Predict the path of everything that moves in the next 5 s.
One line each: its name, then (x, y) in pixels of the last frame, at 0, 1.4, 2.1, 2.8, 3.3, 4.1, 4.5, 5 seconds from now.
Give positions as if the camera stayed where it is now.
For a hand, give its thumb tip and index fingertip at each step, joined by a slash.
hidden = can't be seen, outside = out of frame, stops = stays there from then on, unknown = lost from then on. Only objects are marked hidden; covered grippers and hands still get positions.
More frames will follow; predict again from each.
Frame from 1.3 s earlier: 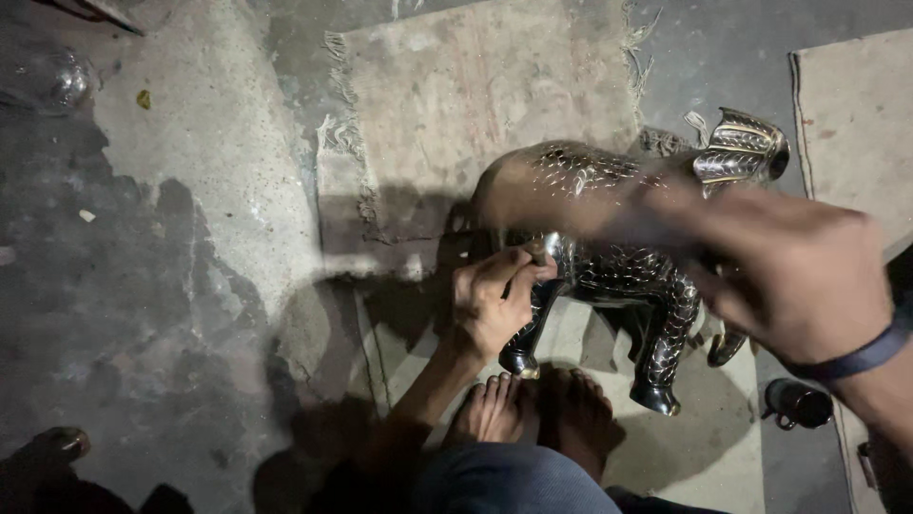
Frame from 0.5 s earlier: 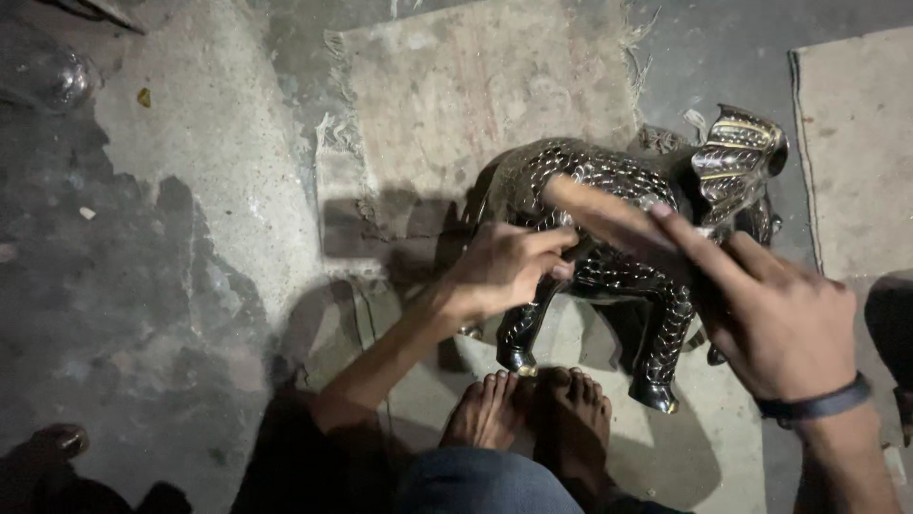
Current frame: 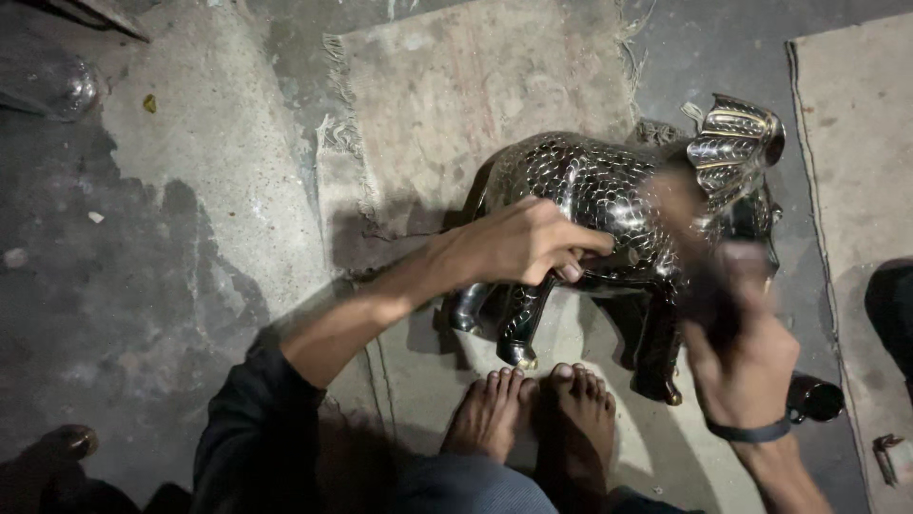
black engraved metal elephant statue: (618, 214) (618, 214) (618, 222) (551, 179) (591, 178) stops
flat wooden mallet stick: (696, 257) (758, 350) (736, 354) (736, 354) (736, 354) (788, 330) (816, 301) (735, 402)
small metal chisel with red tip: (596, 256) (438, 242) (453, 218) (492, 273) (519, 311) (578, 218) (599, 226) (474, 252)
left hand: (588, 265)/(617, 246) (457, 236)/(450, 234) (485, 212)/(457, 215) (438, 269)/(425, 284) (515, 317)/(513, 312) (600, 256)/(592, 225) (613, 257)/(611, 237) (496, 273)/(485, 247)
right hand: (677, 321)/(746, 250) (701, 364)/(775, 334) (727, 249)/(752, 230) (695, 127)/(714, 79) (828, 86)/(853, 44) (783, 323)/(822, 303) (777, 286)/(836, 279) (702, 387)/(750, 371)

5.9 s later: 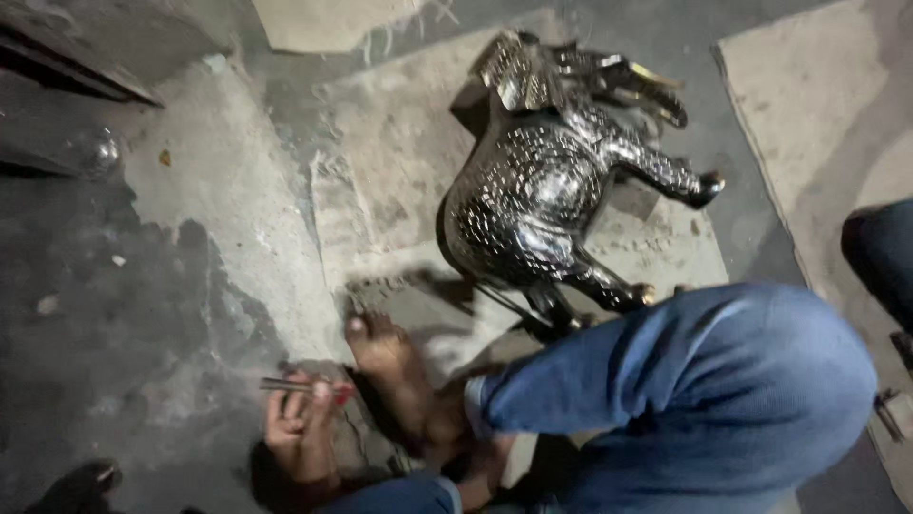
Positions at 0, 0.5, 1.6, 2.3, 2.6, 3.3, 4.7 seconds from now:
flat wooden mallet stick: hidden hidden (705, 411) (756, 289) (723, 180) (586, 222) (635, 218)
small metal chisel with red tip: (305, 387) hidden (554, 195) (544, 206) (548, 226) hidden (584, 240)
left hand: (322, 381)/(301, 370) (301, 403)/(278, 402) (554, 219)/(557, 200) (562, 226)/(557, 212) (559, 239)/(557, 228) (564, 244)/(568, 236) (575, 245)/(587, 231)
right hand: (745, 393)/(777, 387) (774, 398)/(790, 394) (752, 369)/(738, 378) (740, 316)/(738, 319) (713, 210)/(701, 209) (636, 225)/(605, 197) (678, 259)/(656, 215)

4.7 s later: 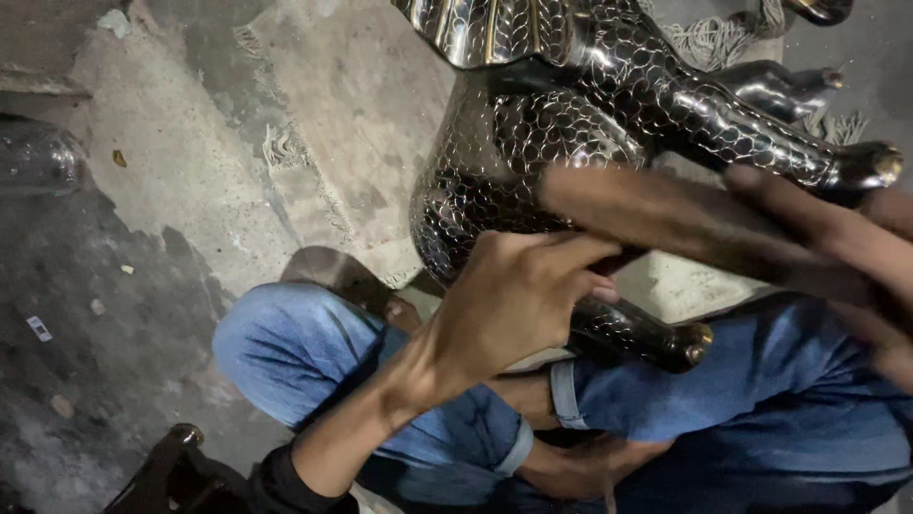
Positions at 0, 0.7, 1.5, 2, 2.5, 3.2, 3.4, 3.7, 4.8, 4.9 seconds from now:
flat wooden mallet stick: (706, 228) (838, 289) outside (803, 266) (745, 176) (771, 167) (908, 211) outside outside (813, 248)
small metal chisel with red tip: (611, 263) (674, 266) (696, 305) (677, 271) (611, 225) (559, 205) (645, 214) (679, 255) (687, 252) (684, 249)
left hand: (593, 273)/(617, 247) (597, 268)/(689, 237) (665, 305)/(733, 286) (625, 274)/(697, 247) (589, 242)/(624, 198) (574, 231)/(576, 201) (634, 255)/(673, 183) (643, 279)/(733, 223) (637, 266)/(727, 226) (635, 265)/(722, 216)
right hand: (788, 272)/(761, 185) (774, 357)/(862, 306) (784, 381)/(908, 351) (808, 331)/(890, 262) (812, 258)/(806, 123) (795, 266)/(816, 113) (802, 301)/(910, 233) (795, 309)/outside (782, 325)/(889, 266) (777, 316)/(867, 245)

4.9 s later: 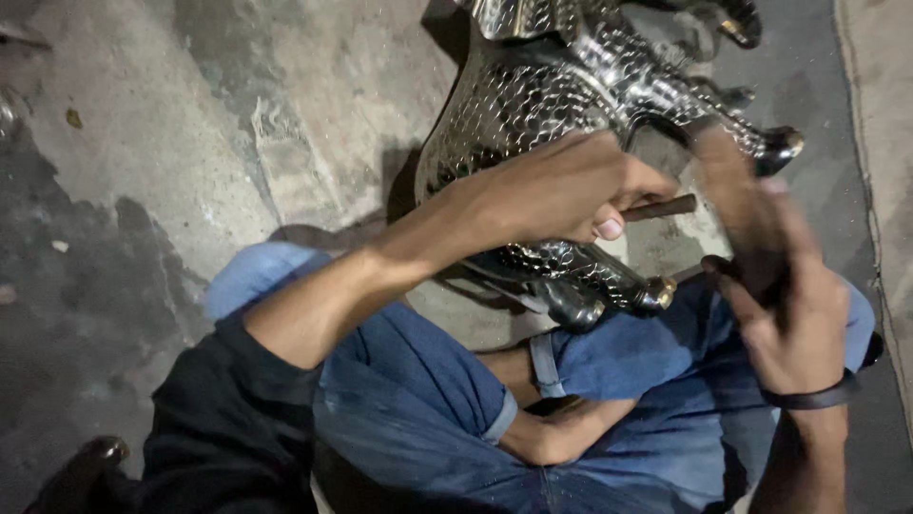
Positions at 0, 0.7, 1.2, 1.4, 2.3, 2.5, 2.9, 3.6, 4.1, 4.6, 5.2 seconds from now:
flat wooden mallet stick: (739, 211) (686, 133) (621, 101) (616, 79) (549, 51) (649, 41) (657, 125) (690, 159) (819, 105) (589, 122) (666, 132)
small metal chisel with red tip: (649, 211) (607, 177) (561, 179) (544, 180) (552, 181) (566, 178) (586, 169) (591, 173) (536, 180) (537, 180) (594, 173)
left hand: (610, 228)/(677, 183) (584, 186)/(612, 164) (552, 199)/(552, 164) (559, 200)/(550, 182) (545, 201)/(547, 174) (554, 195)/(565, 166) (569, 187)/(591, 148) (580, 188)/(600, 154) (555, 202)/(537, 190) (545, 203)/(543, 173) (579, 191)/(601, 159)
right hand: (714, 271)/(776, 203) (751, 191)/(751, 93) (704, 161)/(646, 53) (696, 164)/(657, 42) (666, 125)/(599, 40) (670, 116)/(656, 15) (714, 168)/(682, 72) (702, 227)/(723, 134) (739, 170)/(785, 104) (692, 150)/(637, 59) (697, 200)/(698, 96)

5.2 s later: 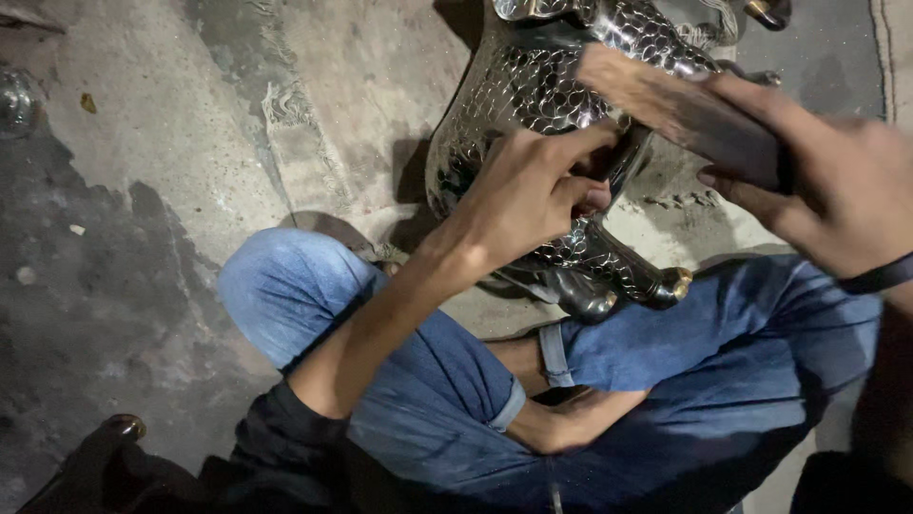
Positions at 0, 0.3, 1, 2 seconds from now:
flat wooden mallet stick: (688, 117) (741, 123) (615, 99) (832, 226)
small metal chisel with red tip: (611, 160) (627, 165) (574, 165) (643, 170)
left hand: (595, 178)/(618, 145) (599, 185)/(632, 135) (557, 190)/(561, 156) (634, 205)/(683, 125)
right hand: (718, 189)/(723, 78) (744, 191)/(785, 88) (710, 166)/(649, 57) (723, 304)/(803, 266)

